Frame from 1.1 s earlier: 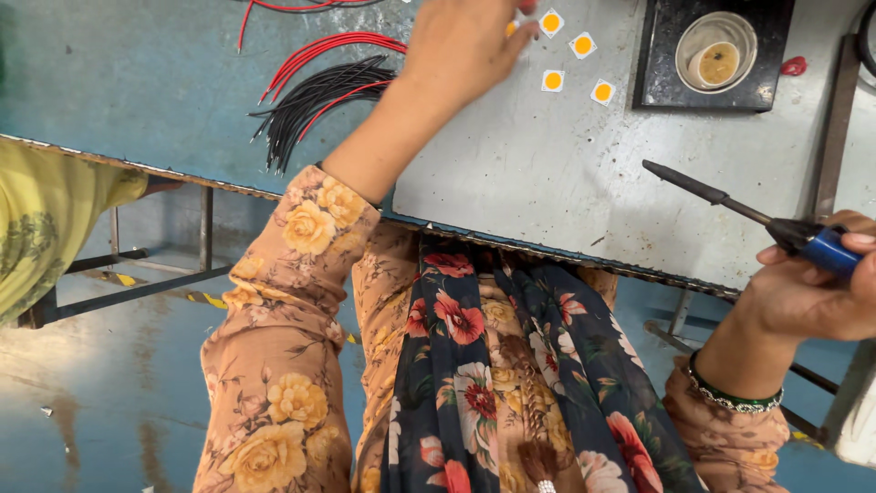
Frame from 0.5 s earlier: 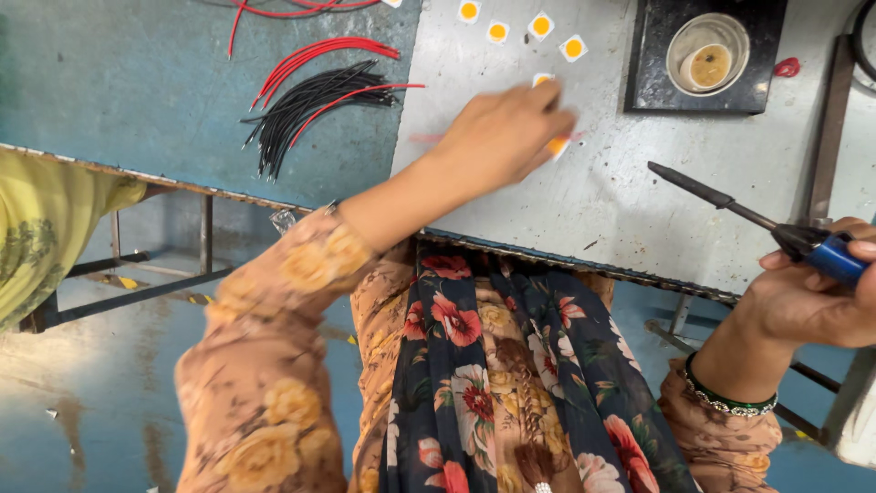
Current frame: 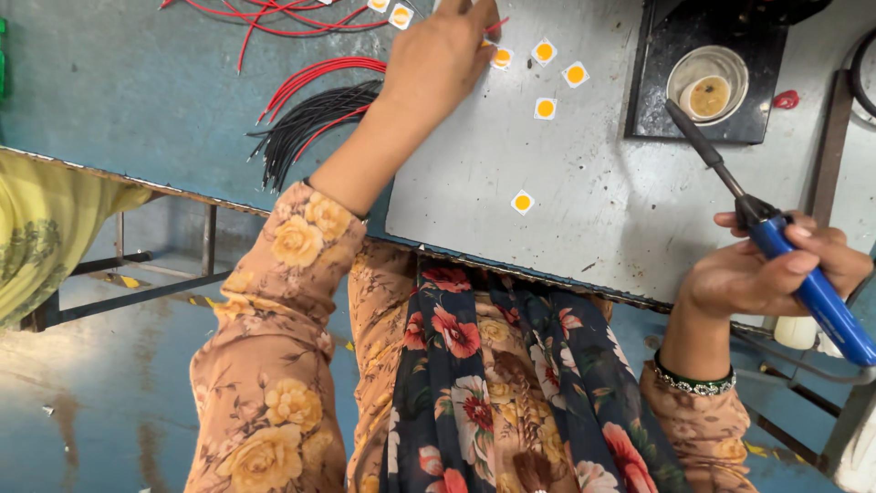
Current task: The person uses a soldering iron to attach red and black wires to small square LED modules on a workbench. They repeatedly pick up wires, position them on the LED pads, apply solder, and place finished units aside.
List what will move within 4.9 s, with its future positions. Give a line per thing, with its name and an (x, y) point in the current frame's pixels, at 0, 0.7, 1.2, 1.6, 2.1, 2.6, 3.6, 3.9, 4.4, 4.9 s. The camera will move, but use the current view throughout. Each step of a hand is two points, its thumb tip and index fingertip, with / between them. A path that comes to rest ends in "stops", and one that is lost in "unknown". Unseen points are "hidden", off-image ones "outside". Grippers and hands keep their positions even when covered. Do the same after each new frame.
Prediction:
blue soldering iron: (766, 230) (764, 215) (765, 213) (795, 223) (783, 213) (793, 194) (771, 194) stops
short red wire: (438, 38) (506, 69) (491, 78) (502, 117) (508, 125) (444, 120) (479, 151) (433, 127) (392, 139) (435, 184)
square yellow-and-white LED module: (575, 74) (575, 74) (575, 74) (575, 74) (585, 135) (569, 154) stops
square yellow-and-white LED module: (502, 58) (502, 58) (502, 58) (502, 58) (502, 58) (502, 58) (502, 58) (502, 58) (502, 58) (504, 185)
left hand: (491, 54)/(486, 30) (568, 75)/(564, 29) (549, 90)/(547, 56) (558, 129)/(561, 107) (572, 147)/(572, 116) (508, 129)/(504, 105) (533, 158)/(542, 131) (499, 140)/(489, 107) (469, 137)/(469, 126) (507, 191)/(493, 169)
right hand: (807, 248)/(808, 235) (809, 235)/(816, 223) (804, 230)/(806, 217) (828, 235)/(826, 221) (813, 231)/(804, 211) (836, 217)/(834, 200) (816, 220)/(811, 201) stops

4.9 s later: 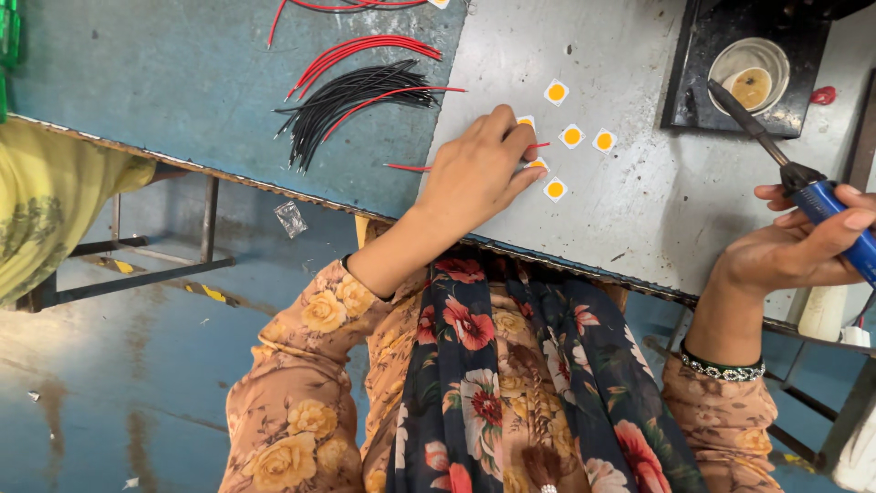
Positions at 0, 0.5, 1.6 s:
blue soldering iron: (803, 183) (805, 189) (694, 182)
short red wire: (468, 160) (447, 143) (432, 148)
left hand: (541, 172)/(529, 148) (513, 144)/(509, 113) (498, 147)/(494, 134)
right hand: (857, 219)/(844, 194) (852, 227)/(850, 206) (725, 192)/(741, 170)

